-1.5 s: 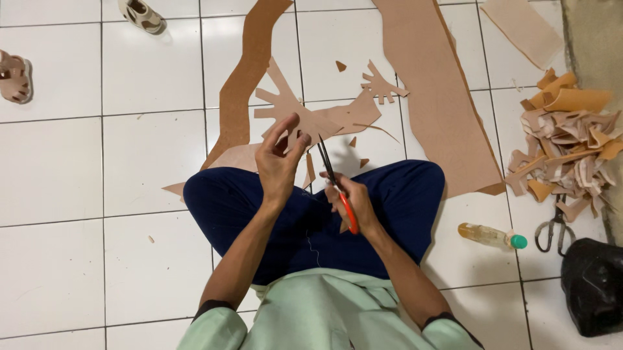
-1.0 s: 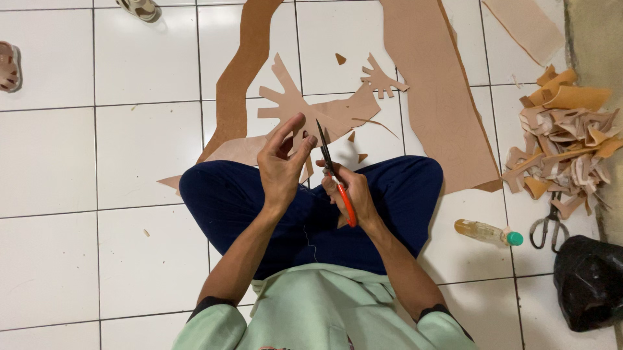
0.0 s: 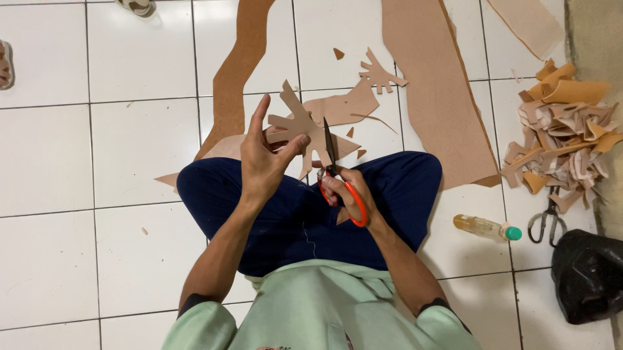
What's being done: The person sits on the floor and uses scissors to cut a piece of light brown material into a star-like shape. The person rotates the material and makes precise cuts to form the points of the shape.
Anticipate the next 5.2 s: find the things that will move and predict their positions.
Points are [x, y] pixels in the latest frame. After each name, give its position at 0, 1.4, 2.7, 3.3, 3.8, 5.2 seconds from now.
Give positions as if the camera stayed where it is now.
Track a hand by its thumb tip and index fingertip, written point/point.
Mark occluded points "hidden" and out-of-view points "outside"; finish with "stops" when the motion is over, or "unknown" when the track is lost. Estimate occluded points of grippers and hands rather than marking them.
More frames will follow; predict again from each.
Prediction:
red-handled scissors: [335, 172] [342, 185] [335, 185] [360, 167] [350, 169] [340, 161]
light brown star-shaped cutout: [308, 131] [332, 156] [334, 161] [235, 73] stops
wavy light brown strip: [329, 110] [329, 110] [329, 110] [290, 130] [303, 114] [302, 106]
left hand: [305, 138]/[265, 97] [299, 164]/[306, 167] [321, 147]/[314, 128] [269, 130]/[261, 115] [272, 112]/[266, 95] [323, 187]/[329, 179]
right hand: [325, 178]/[320, 183] [345, 169]/[329, 183] [332, 170]/[323, 186] [354, 153]/[339, 165] [338, 156]/[332, 167] [337, 154]/[326, 164]

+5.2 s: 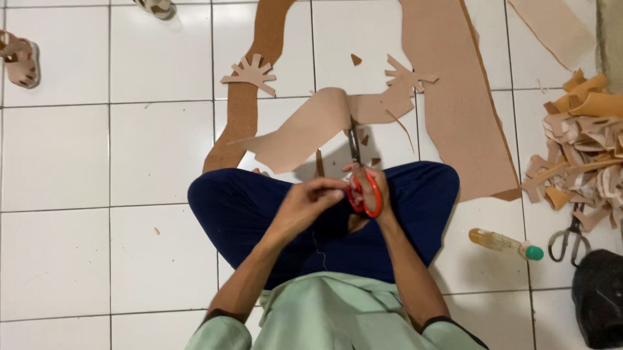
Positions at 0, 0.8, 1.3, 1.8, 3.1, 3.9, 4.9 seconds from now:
red-handled scissors: [357, 168] [380, 192] [378, 193] [374, 193] [355, 209] [361, 205] [320, 210]
wavy light brown strip: [321, 112] [372, 126] [374, 131] [372, 134] [359, 144] [363, 142] [331, 155]
left hand: [339, 195]/[345, 187] [344, 141]/[351, 114] [344, 149]/[350, 121] [351, 161]/[350, 128] [331, 169]/[333, 147] [346, 176]/[342, 155] [290, 182]/[289, 175]
right hand: [354, 161]/[342, 170] [377, 196]/[364, 185] [370, 198]/[363, 204] [375, 194]/[362, 211] [356, 217]/[342, 223] [356, 206]/[349, 223] [315, 215]/[318, 231]

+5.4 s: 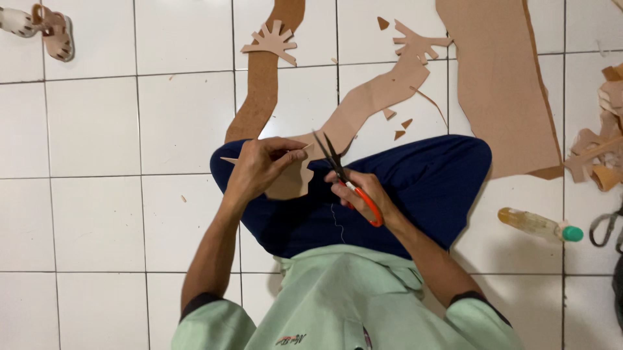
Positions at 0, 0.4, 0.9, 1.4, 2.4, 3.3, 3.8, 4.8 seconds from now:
red-handled scissors: [344, 178] [348, 179] [361, 142] [374, 159] [372, 157] [375, 155] [375, 158] [385, 175]
wavy light brown strip: [343, 122] [351, 121] [379, 96] stops
light brown fan-shaped piece: hidden hidden [353, 178] [297, 72] [317, 69] [334, 87] [333, 96] [353, 138]
left hand: [301, 152]/[302, 145] [317, 160]/[312, 155] [334, 147]/[332, 134] [318, 105]/[321, 106] [333, 115]/[333, 114] [343, 122]/[336, 110] [336, 113]/[326, 94] [352, 124]/[341, 85]
right hand: [334, 186]/[329, 183] [338, 189]/[335, 182] [349, 166]/[340, 161] [364, 163]/[366, 178] [363, 164]/[355, 156] [364, 159]/[353, 158] [362, 163]/[359, 165] [371, 162]/[368, 175]

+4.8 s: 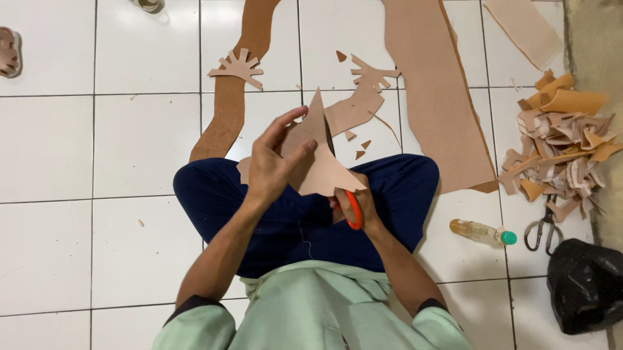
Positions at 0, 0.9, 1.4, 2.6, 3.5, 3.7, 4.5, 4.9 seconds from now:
red-handled scissors: [348, 192] [340, 165] [334, 169] [322, 175] [325, 177] [331, 174] [337, 176] [338, 168]
light brown fan-shaped piece: [316, 157] [327, 180] [252, 100] [292, 91] [295, 97] [308, 112] [307, 129] [305, 138]
left hand: [315, 144]/[304, 109] [324, 159]/[323, 136] [269, 110]/[268, 111] [297, 142]/[283, 101] [302, 140]/[289, 107] [313, 156]/[303, 124] [290, 131]/[283, 120] [288, 148]/[277, 150]
right hand: [334, 180]/[332, 193] [334, 171]/[328, 179] [325, 173]/[319, 179] [313, 179]/[307, 175] [315, 184]/[315, 190] [319, 180]/[316, 184] [335, 185]/[318, 186] [336, 177]/[318, 179]

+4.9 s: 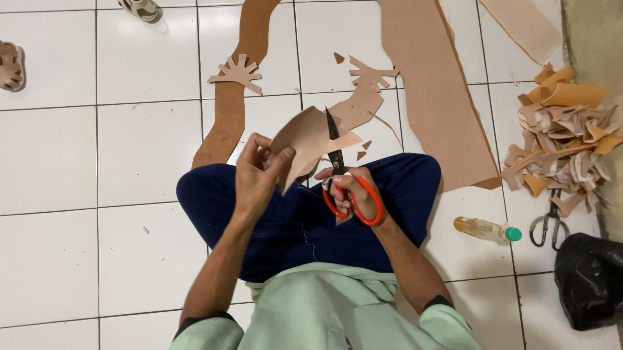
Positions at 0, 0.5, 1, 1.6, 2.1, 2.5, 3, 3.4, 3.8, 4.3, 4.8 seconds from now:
red-handled scissors: [340, 169] [340, 166] [368, 143] [337, 178] [331, 172] [332, 171] [335, 173] [336, 172] [340, 172] [340, 171] [337, 165]
light brown fan-shaped piece: [306, 141] [319, 143] [321, 157] [290, 82] [310, 97] [313, 97] [327, 118] [317, 123] [310, 131] [315, 142] [323, 140]
left hand: [290, 152]/[279, 154] [309, 166]/[297, 172] [299, 164]/[296, 152] [291, 116]/[278, 91] [303, 137]/[293, 105] [308, 141]/[298, 107] [314, 147]/[313, 128] [315, 150]/[309, 140] [288, 126]/[276, 107] [298, 148]/[284, 152] [308, 155]/[297, 161]
right hand: [338, 178]/[320, 181] [336, 170]/[328, 187] [349, 155]/[344, 144] [330, 183]/[323, 175] [322, 181]/[315, 171] [322, 179]/[325, 181] [329, 180]/[320, 179] [334, 181]/[321, 178] [344, 183]/[322, 180] [339, 176]/[321, 179] [334, 169]/[329, 182]

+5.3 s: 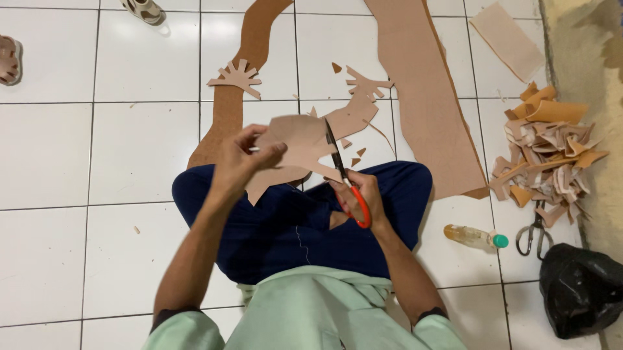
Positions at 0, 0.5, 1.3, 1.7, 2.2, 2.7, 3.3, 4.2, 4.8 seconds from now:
red-handled scissors: [342, 171] [336, 174] [323, 176] [329, 178] [318, 184] [319, 184] [323, 182] stops
light brown fan-shaped piece: [298, 142] [286, 146] [275, 141] [269, 103] [294, 119] [296, 122] [312, 136] [303, 149] [315, 153]
left hand: [278, 147]/[274, 134] [266, 153]/[262, 126] [295, 151]/[298, 153] [270, 126]/[264, 113] [287, 146]/[282, 124] [287, 148]/[287, 128] [299, 154]/[301, 138] [297, 147]/[291, 140] [302, 158]/[288, 163]
right hand: [334, 179]/[331, 186] [328, 181]/[327, 180] [316, 180]/[310, 181] [324, 182]/[315, 183] [311, 193]/[305, 184] [310, 192]/[313, 196] [318, 189]/[306, 189] [325, 188]/[334, 208] [322, 180]/[326, 196]

